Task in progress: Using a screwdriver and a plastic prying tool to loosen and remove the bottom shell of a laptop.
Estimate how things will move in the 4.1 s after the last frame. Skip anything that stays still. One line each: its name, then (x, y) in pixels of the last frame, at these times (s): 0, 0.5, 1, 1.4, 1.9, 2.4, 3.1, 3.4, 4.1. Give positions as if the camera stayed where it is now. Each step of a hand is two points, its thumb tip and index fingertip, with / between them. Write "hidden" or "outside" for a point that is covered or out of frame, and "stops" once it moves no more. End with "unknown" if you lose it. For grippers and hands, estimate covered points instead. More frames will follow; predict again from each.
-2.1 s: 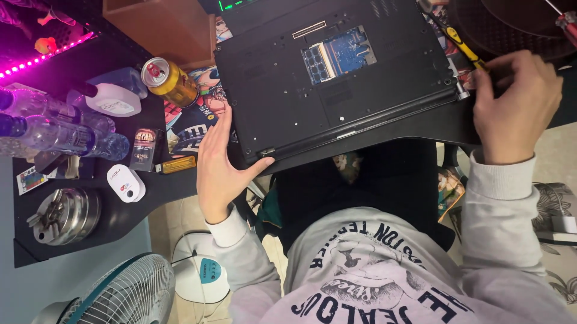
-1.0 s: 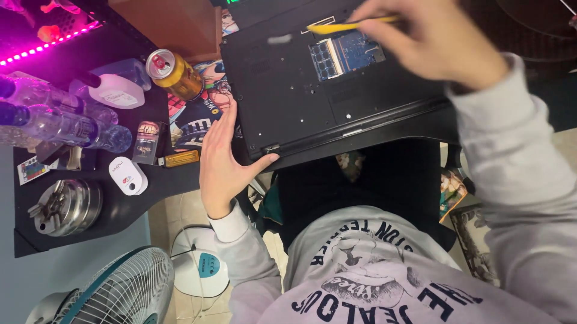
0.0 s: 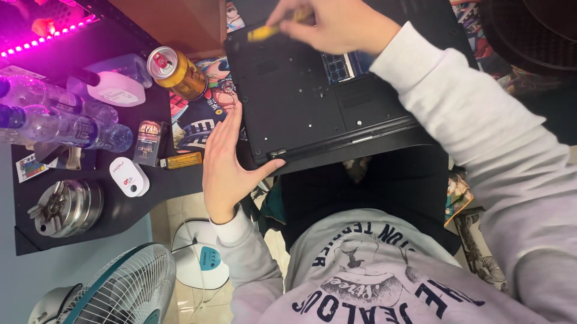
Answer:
yellow-handled cleaning brush: (269, 31) (276, 61) (294, 107) (302, 112) (302, 97) (291, 52) (287, 47) (287, 36) (294, 19)
right hand: (283, 27)/(271, 25) (290, 56)/(275, 55) (306, 98)/(292, 103) (313, 103)/(300, 105) (314, 87)/(301, 90) (302, 50)/(292, 45) (300, 45)/(292, 43) (298, 33)/(290, 32) (305, 21)/(299, 12)

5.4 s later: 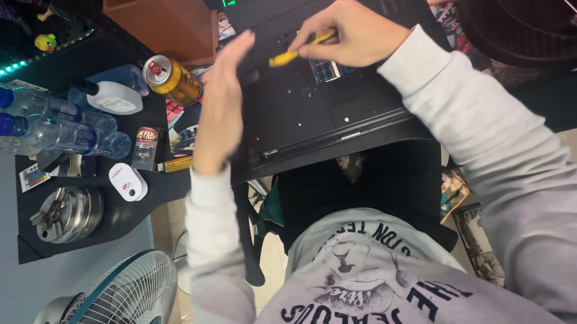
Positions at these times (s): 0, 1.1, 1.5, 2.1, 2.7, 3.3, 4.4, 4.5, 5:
yellow-handled cleaning brush: (289, 57) (298, 110) (297, 101) (298, 90) (290, 57) (288, 36) (288, 26) (283, 46) (295, 28)
left hand: (232, 80)/(253, 40) (222, 6)/(258, 24) (220, 4)/(258, 26) (218, 8)/(259, 25) (219, 11)/(258, 27) (222, 14)/(259, 26) (195, 18)/(240, 5) (196, 18)/(240, 6) (200, 13)/(249, 13)
right hand: (301, 55)/(290, 51) (307, 101)/(294, 104) (306, 93)/(293, 95) (309, 84)/(295, 85) (300, 54)/(291, 51) (299, 34)/(292, 31) (297, 32)/(292, 27) (296, 39)/(289, 34) (308, 32)/(301, 28)

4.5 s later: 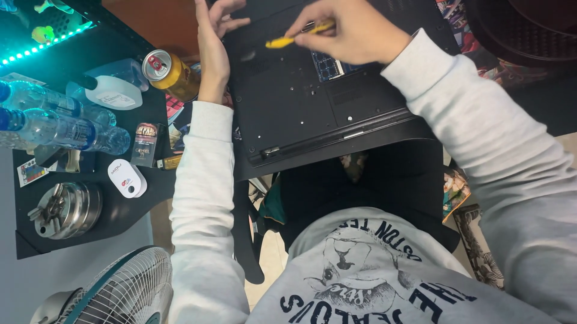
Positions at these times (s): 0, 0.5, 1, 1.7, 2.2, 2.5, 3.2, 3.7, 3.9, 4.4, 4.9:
yellow-handled cleaning brush: (286, 41) (298, 24) (300, 34) (320, 1) (319, 10) (322, 17) (313, 23) (301, 17) (299, 23) (296, 32) (295, 104)
left hand: (196, 12)/(241, 0) (201, 6)/(251, 7) (213, 6)/(251, 10) (267, 32)/(262, 16) (270, 37)/(258, 8) (268, 38)/(256, 7) (262, 30)/(254, 7) (234, 10)/(256, 16) (226, 7)/(256, 16) (224, 6)/(257, 16) (228, 12)/(255, 14)
right hand: (299, 35)/(292, 30) (311, 28)/(305, 23) (311, 32)/(303, 29) outside/(344, 9) (333, 6)/(333, 10) (334, 13)/(326, 15) (325, 15)/(317, 14) (314, 22)/(306, 16) (311, 24)/(305, 20) (307, 35)/(299, 31) (305, 96)/(291, 98)

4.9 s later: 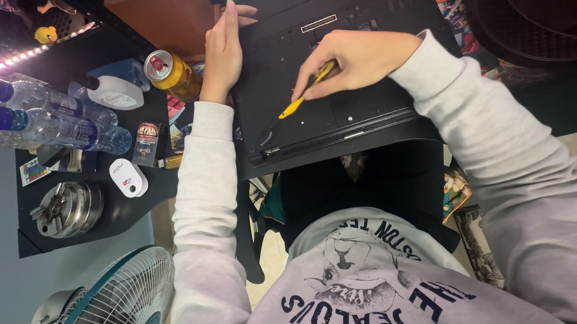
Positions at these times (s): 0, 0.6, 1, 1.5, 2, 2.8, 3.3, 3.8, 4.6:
yellow-handled cleaning brush: (296, 104) (296, 110) (308, 93) (308, 83) (303, 74) (296, 41) (296, 32) (308, 10) (302, 19)
right hand: (306, 96)/(291, 98) (306, 105)/(296, 108) (322, 91)/(308, 93) (319, 76)/(307, 78) (309, 63)/(301, 63) (306, 36)/(298, 34) (305, 27)/(298, 22) (314, 18)/(309, 12) (311, 23)/(304, 20)

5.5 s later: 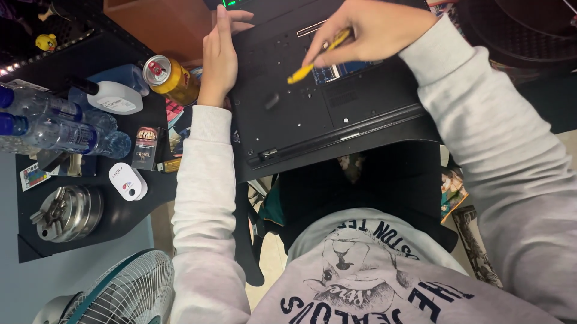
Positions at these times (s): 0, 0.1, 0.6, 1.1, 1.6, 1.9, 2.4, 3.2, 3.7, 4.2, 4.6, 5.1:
yellow-handled cleaning brush: (305, 71) (303, 72) (317, 94) (314, 100) (320, 104) (328, 90) (324, 65) (310, 37) (308, 49) (299, 42) (298, 47) (296, 40)
right hand: (315, 63)/(304, 63) (317, 70)/(303, 70) (330, 87)/(318, 91) (328, 94)/(314, 98) (331, 95)/(320, 99) (343, 83)/(329, 86) (340, 63)/(327, 63) (323, 41)/(315, 40) (318, 39)/(311, 37) (311, 35)/(305, 30) (308, 37)/(302, 33) (306, 33)/(299, 31)

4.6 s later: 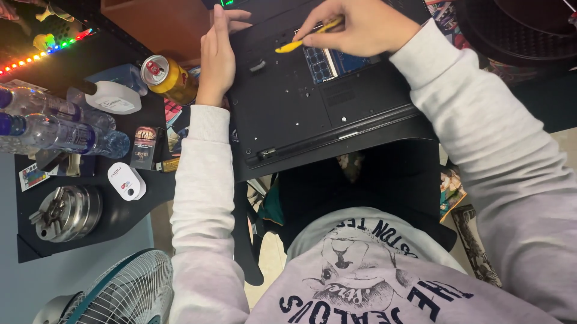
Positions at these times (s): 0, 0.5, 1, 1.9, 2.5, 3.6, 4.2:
yellow-handled cleaning brush: (296, 45) (293, 38) (296, 25) (299, 24) (299, 41) (312, 90) (314, 102)
right hand: (306, 35)/(300, 31) (304, 31)/(296, 28) (306, 25)/(299, 21) (309, 22)/(304, 17) (310, 36)/(303, 33) (324, 82)/(310, 84) (325, 95)/(313, 99)

